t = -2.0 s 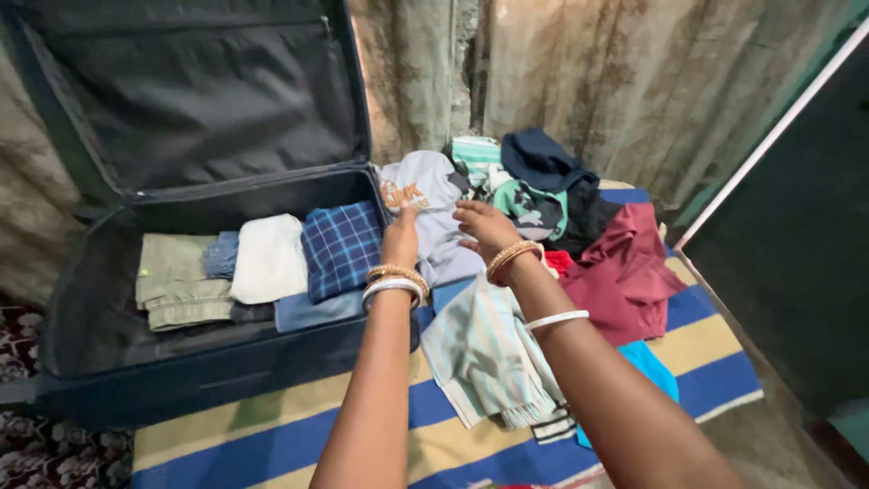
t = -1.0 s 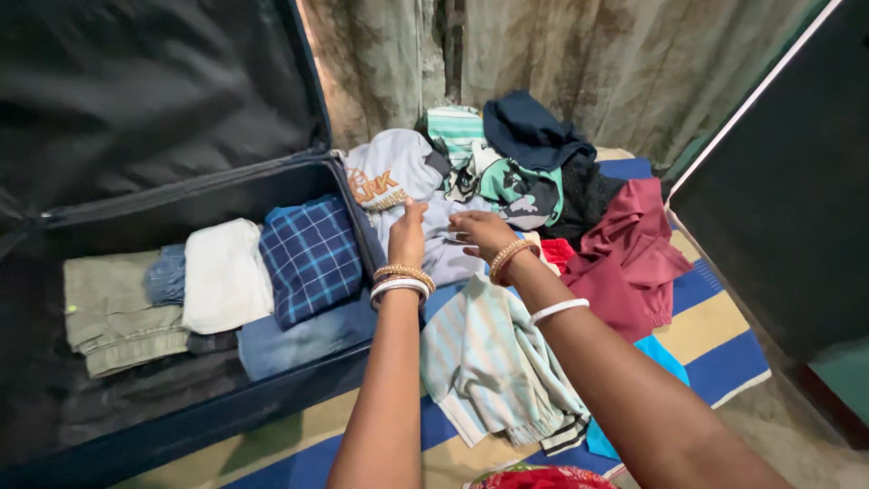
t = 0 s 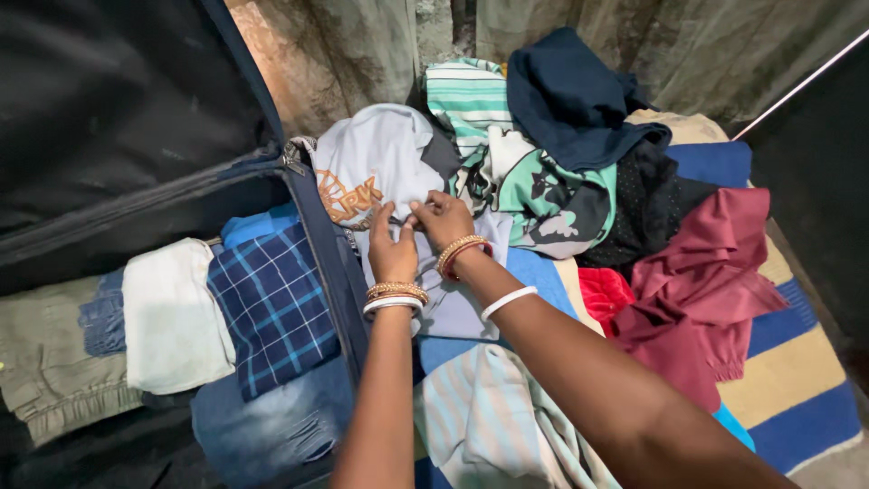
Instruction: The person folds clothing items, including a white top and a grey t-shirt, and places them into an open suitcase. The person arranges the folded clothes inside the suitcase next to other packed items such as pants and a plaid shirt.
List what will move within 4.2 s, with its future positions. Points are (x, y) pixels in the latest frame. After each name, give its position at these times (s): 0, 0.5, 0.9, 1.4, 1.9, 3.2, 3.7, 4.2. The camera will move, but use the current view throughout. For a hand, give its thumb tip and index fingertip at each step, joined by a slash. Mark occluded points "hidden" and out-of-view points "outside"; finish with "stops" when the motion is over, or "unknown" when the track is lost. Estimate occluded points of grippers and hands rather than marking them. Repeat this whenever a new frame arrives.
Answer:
light grey t-shirt with orange print: (376, 163) (368, 190) (368, 271) (425, 455) (507, 364) (503, 395) (525, 408) (512, 357)
left hand: (408, 227)/(392, 207) (403, 252)/(354, 220) (368, 329)/(328, 281) (374, 353)/(378, 338) (461, 327)/(457, 355) (446, 327)/(438, 317) (526, 378)/(485, 341) (355, 322)/(348, 306)
right hand: (410, 204)/(417, 212) (385, 221)/(389, 237) (432, 213)/(437, 234) (429, 423)/(419, 371) (538, 270)/(516, 263) (562, 236)/(549, 234) (515, 290)/(508, 274) (634, 217)/(611, 196)

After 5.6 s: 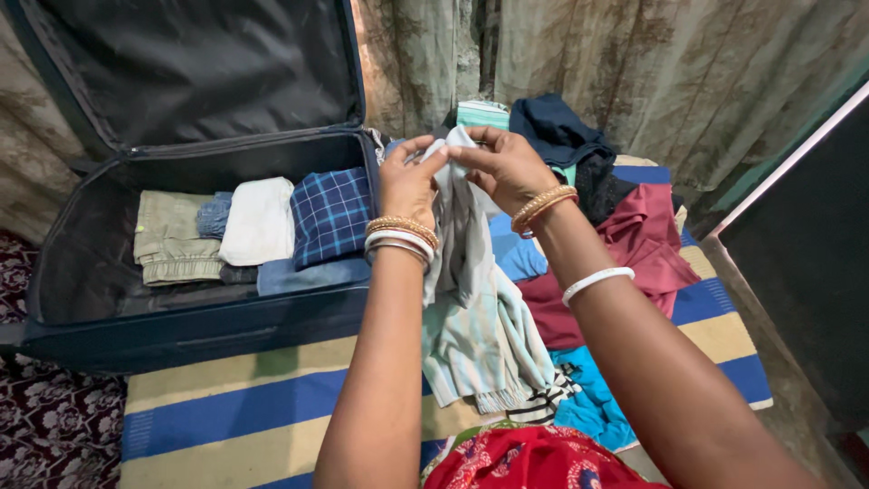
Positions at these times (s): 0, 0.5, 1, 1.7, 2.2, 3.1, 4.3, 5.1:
light grey t-shirt with orange print: (459, 224) (458, 231) (459, 213) (438, 146) (461, 178) (483, 185) (466, 203) (468, 190)
left hand: (445, 150)/(432, 138) (441, 143)/(439, 142) (445, 147)/(443, 139) (330, 48)/(332, 43) (405, 93)/(395, 95) (470, 83)/(475, 91) (408, 100)/(422, 87) (443, 120)/(459, 123)
right hand: (457, 148)/(454, 136) (456, 156)/(457, 153) (469, 141)/(460, 124) (535, 105)/(529, 77) (547, 72)/(540, 75) (479, 73)/(465, 69) (473, 145)/(463, 116) (503, 67)/(488, 68)

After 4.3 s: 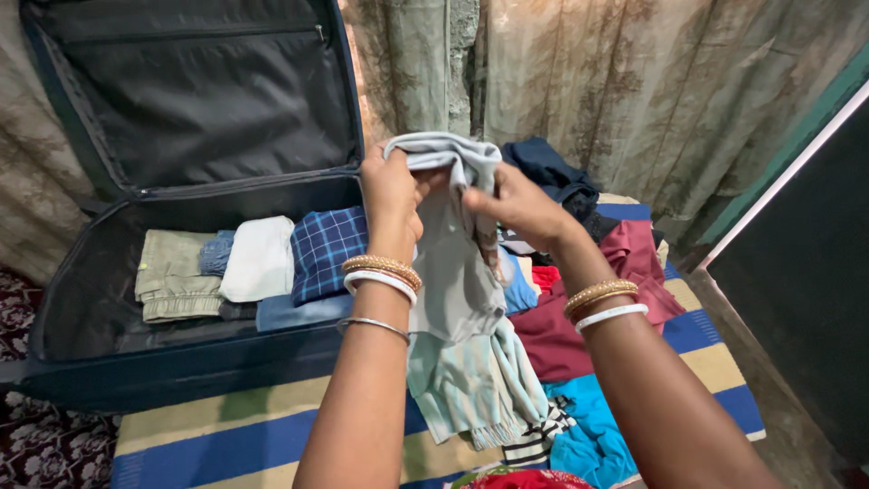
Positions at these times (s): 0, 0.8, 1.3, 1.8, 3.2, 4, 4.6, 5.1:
light grey t-shirt with orange print: (455, 242) (457, 229) (457, 227) (458, 262) (482, 281) (409, 206) (447, 199) (475, 206)
left hand: (401, 148)/(413, 137) (432, 166)/(448, 169) (420, 166)/(404, 154) (448, 194)/(453, 180) (442, 186)/(440, 193) (378, 193)/(387, 183) (401, 217)/(428, 188) (443, 223)/(450, 228)
right hand: (460, 189)/(451, 163) (486, 120)/(474, 120) (456, 153)/(456, 143) (428, 140)/(424, 124) (465, 251)/(469, 224) (486, 194)/(485, 193) (487, 183)/(465, 186) (498, 196)/(491, 196)

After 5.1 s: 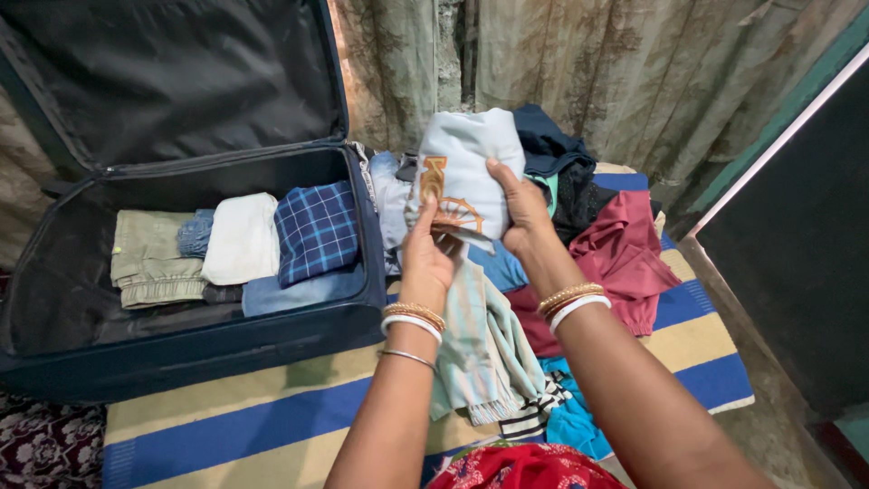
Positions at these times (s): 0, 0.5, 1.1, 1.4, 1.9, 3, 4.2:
light grey t-shirt with orange print: (464, 174) (451, 202) (471, 221) (419, 163) (425, 170) (451, 209) (409, 182)
left hand: (430, 193)/(438, 197) (425, 174)/(431, 179) (446, 182)/(465, 187) (409, 169)/(428, 173) (377, 165)/(409, 154) (413, 158)/(438, 169) (385, 179)/(397, 171)
right hand: (489, 163)/(481, 163) (471, 177)/(459, 178) (490, 138)/(481, 156) (412, 192)/(418, 162) (467, 147)/(451, 154) (473, 169)/(452, 183) (432, 179)/(427, 171)

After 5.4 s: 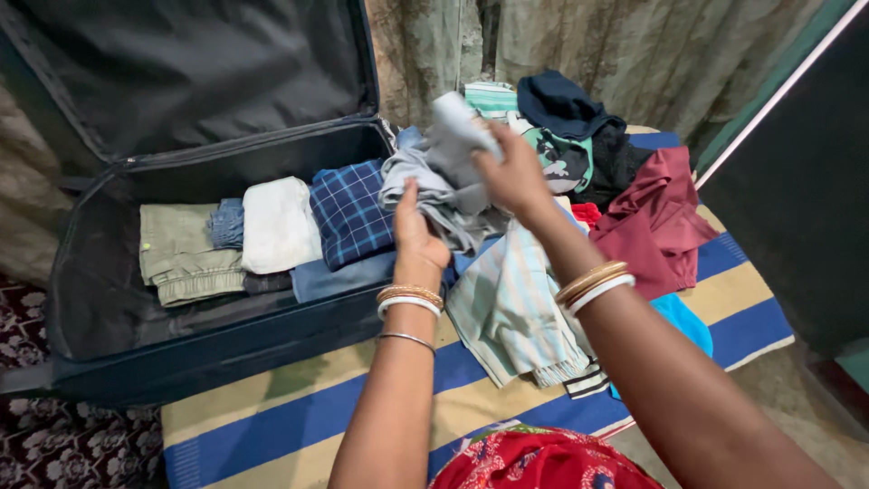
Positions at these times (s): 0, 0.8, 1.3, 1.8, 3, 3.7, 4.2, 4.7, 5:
light grey t-shirt with orange print: (448, 177) (419, 159) (472, 166) (469, 180) (221, 266) (269, 304) (252, 304) (254, 313) (258, 310)
left hand: (411, 174)/(432, 171) (396, 172)/(421, 159) (434, 186)/(404, 175) (438, 174)/(432, 171) (205, 263)/(218, 263) (260, 304)/(258, 296) (256, 316)/(222, 297) (263, 323)/(251, 278) (271, 322)/(255, 281)
right hand: (475, 151)/(475, 118) (448, 160)/(452, 154) (489, 148)/(498, 151) (485, 155)/(484, 158) (237, 266)/(246, 251) (278, 306)/(280, 305) (252, 303)/(238, 267) (269, 308)/(251, 283) (270, 308)/(254, 281)

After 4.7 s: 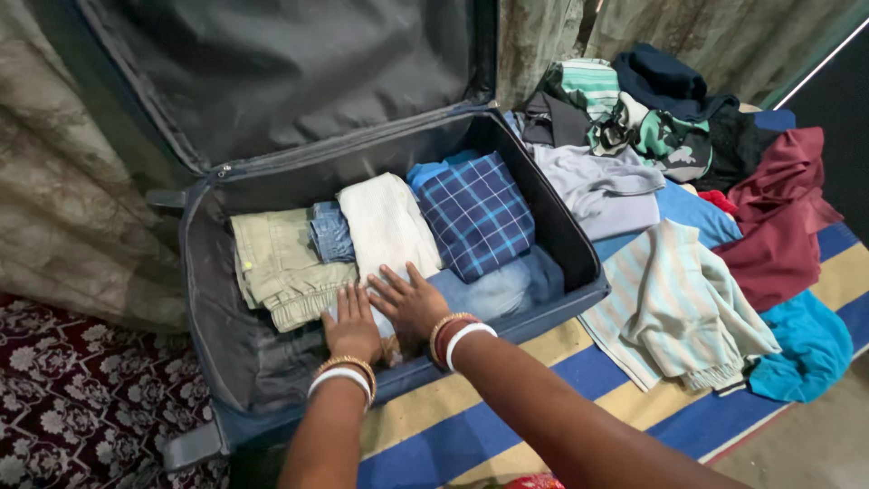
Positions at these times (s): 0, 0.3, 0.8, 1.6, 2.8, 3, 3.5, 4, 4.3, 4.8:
plain lavender-grey garment: (600, 190) (600, 190) (600, 190) (600, 190) (600, 190) (600, 190) (600, 190) (616, 178) (625, 174) (694, 165)
left hand: (380, 334)/(359, 286) (386, 333)/(360, 287) (325, 235)/(317, 242) (444, 177)/(444, 187) (646, 156)/(630, 172) (636, 162)/(624, 181) (625, 204)/(599, 197) (628, 214)/(606, 205) (634, 206)/(612, 194) (652, 186)/(628, 172)
right hand: (389, 318)/(365, 291) (390, 317)/(368, 289) (351, 251)/(377, 208) (493, 195)/(499, 181) (670, 188)/(658, 186) (657, 193)/(652, 186) (650, 215)/(644, 180) (649, 192)/(642, 178) (652, 175)/(644, 180) (725, 89)/(711, 91)

